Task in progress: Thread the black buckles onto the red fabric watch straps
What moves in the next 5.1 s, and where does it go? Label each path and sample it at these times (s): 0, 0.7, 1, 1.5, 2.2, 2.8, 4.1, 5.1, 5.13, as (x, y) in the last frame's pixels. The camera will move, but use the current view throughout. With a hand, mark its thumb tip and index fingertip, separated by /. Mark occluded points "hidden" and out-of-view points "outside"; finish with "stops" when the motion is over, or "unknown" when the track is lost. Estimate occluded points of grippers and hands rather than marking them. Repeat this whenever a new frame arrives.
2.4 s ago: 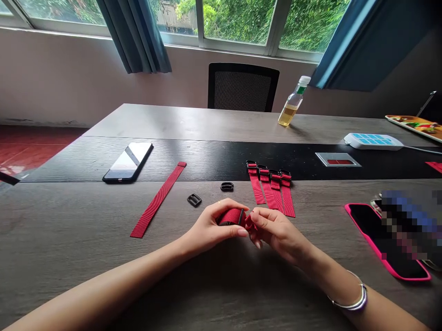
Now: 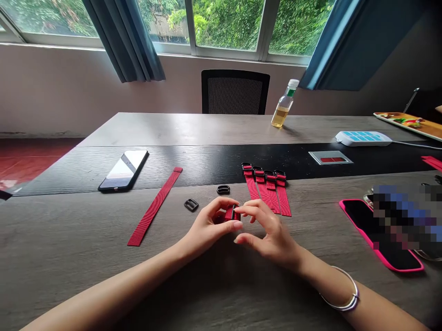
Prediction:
red strap with black buckles: (231, 214) (242, 218) (242, 222) (246, 223) (250, 228) (247, 230) (237, 245) (239, 204) (239, 204)
left hand: (245, 223)/(239, 208) (237, 213)/(232, 223) (240, 214)/(232, 228) (237, 213)/(230, 229) (245, 220)/(237, 234) (239, 221)/(235, 233) (235, 232)/(244, 219) (241, 233)/(243, 217) (242, 234)/(243, 217)
right hand: (238, 235)/(234, 213) (242, 225)/(236, 209) (235, 235)/(235, 214) (244, 230)/(242, 219) (240, 241)/(244, 225) (244, 238)/(244, 226) (257, 213)/(242, 210) (244, 220)/(241, 204) (244, 218)/(241, 202)

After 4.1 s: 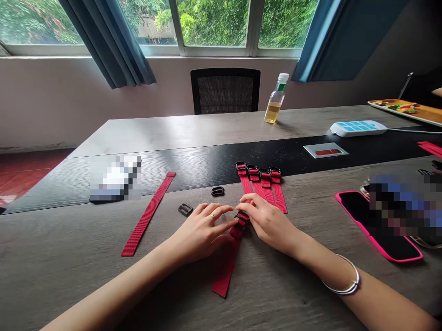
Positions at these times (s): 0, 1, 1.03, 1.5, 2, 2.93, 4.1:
red strap with black buckles: (231, 248) (232, 205) (232, 205) (234, 203) (233, 188) stops
left hand: (229, 234)/(237, 221) (235, 236)/(237, 218) (236, 236)/(237, 219) (238, 238)/(238, 231) (234, 232)/(238, 221) (233, 222)/(234, 215) (163, 197)/(152, 200)
right hand: (250, 213)/(235, 212) (239, 221)/(235, 205) (239, 219)/(235, 203) (238, 230)/(236, 219) (235, 216)/(235, 195) (230, 220)/(226, 201) (228, 222)/(226, 202)

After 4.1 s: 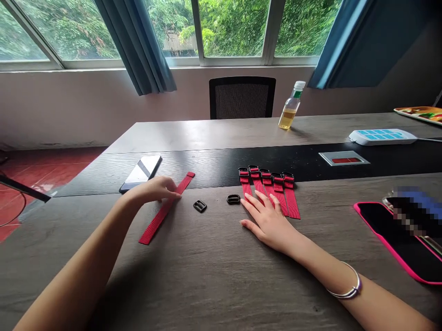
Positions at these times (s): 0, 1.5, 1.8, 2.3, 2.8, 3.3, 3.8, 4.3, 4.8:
red fabric strap: (166, 209) (229, 218) (231, 224) (230, 222) (232, 224) (236, 223) (240, 218) (239, 221) (234, 216)
black buckle: (233, 200) (251, 211) (251, 212) (249, 212) (244, 214) (241, 218) (243, 217) (243, 218) (247, 210)
left hand: (181, 193)/(172, 194) (243, 213)/(237, 221) (244, 218)/(237, 231) (243, 217)/(237, 227) (243, 217)/(236, 227) (245, 216)/(235, 229) (246, 217)/(238, 228) (247, 220)/(239, 228) (236, 223)/(229, 230)
right hand: (239, 221)/(238, 202) (252, 212)/(247, 201) (252, 211)/(251, 206) (251, 220)/(255, 218) (249, 229)/(248, 224) (242, 232)/(238, 211) (241, 231)/(240, 212) (242, 230)/(241, 215) (254, 213)/(251, 203)

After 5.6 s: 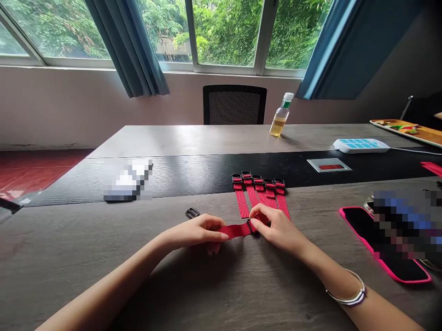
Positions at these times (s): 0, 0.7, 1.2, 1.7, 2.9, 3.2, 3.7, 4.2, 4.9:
red fabric strap: (232, 232) (220, 238) (220, 262) (215, 268) (235, 219) (236, 217) (238, 216) (231, 227) (250, 238)
black buckle: (251, 226) (244, 230) (251, 236) (258, 242) hidden hidden hidden hidden hidden
black buckle: (192, 213) (191, 211) (203, 207) (205, 200) (210, 200) (213, 203) (219, 206) (237, 230) (233, 234)
left hand: (232, 239)/(223, 244) (198, 213)/(188, 207) (198, 218)/(192, 216) (212, 202)/(209, 198) (212, 206)/(212, 198) (213, 208)/(218, 201) (221, 215)/(221, 204) (234, 241)/(234, 224) (239, 243)/(237, 237)
right hand: (252, 221)/(251, 222) (246, 224)/(249, 227) (224, 264)/(222, 256) (217, 273)/(214, 266) (240, 225)/(244, 227) (244, 222)/(246, 224) (244, 219)/(246, 221) (239, 226)/(240, 222) (248, 224)/(254, 231)

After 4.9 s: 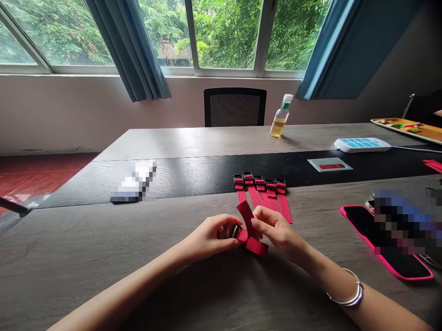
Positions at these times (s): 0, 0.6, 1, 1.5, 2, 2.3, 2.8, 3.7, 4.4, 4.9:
red fabric strap: (251, 235) (246, 239) (243, 239) (246, 242) (245, 242) (243, 244) (241, 244) (241, 233) (243, 233) (230, 237)
left hand: (241, 241)/(239, 235) (239, 248)/(239, 232) (240, 247)/(240, 233) (235, 247)/(239, 233) (239, 250)/(239, 235) (242, 249)/(240, 236) (246, 251)/(248, 219) (245, 247)/(245, 215) (239, 230)/(238, 229) (226, 237)/(221, 239)
right hand: (250, 221)/(255, 229) (244, 236)/(253, 238) (244, 237)/(251, 240) (250, 234)/(254, 239) (249, 238)/(253, 243) (239, 237)/(248, 241) (234, 236)/(249, 232) (237, 241)/(233, 227) (234, 249)/(234, 225) (235, 249)/(232, 231)

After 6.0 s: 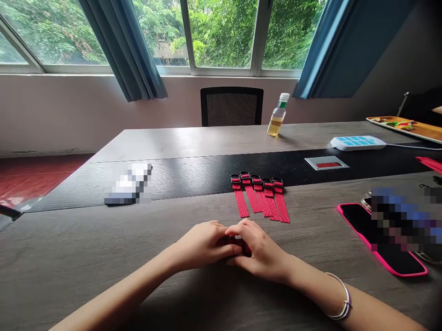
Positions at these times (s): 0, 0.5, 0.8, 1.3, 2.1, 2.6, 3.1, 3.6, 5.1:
red fabric strap: (233, 243) (229, 227) (231, 224) (229, 223) (228, 230) (228, 237) (228, 237) (227, 230) (232, 231)
black buckle: (236, 230) (239, 218) (240, 220) (228, 223) (235, 228) (237, 238) (236, 238) (234, 230) (234, 231)
left hand: (237, 247)/(231, 250) (228, 227)/(230, 233) (228, 224)/(229, 230) (227, 231)/(230, 219) (239, 238)/(241, 220) (241, 253)/(246, 229) (242, 255)/(242, 230) (240, 243)/(237, 225) (241, 245)/(242, 234)
right hand: (230, 261)/(225, 239) (247, 219)/(239, 216) (246, 224)/(239, 216) (248, 215)/(246, 212) (242, 224)/(247, 229) (240, 232)/(246, 237) (239, 230)/(242, 239) (242, 227)/(243, 230) (246, 227)/(249, 228)

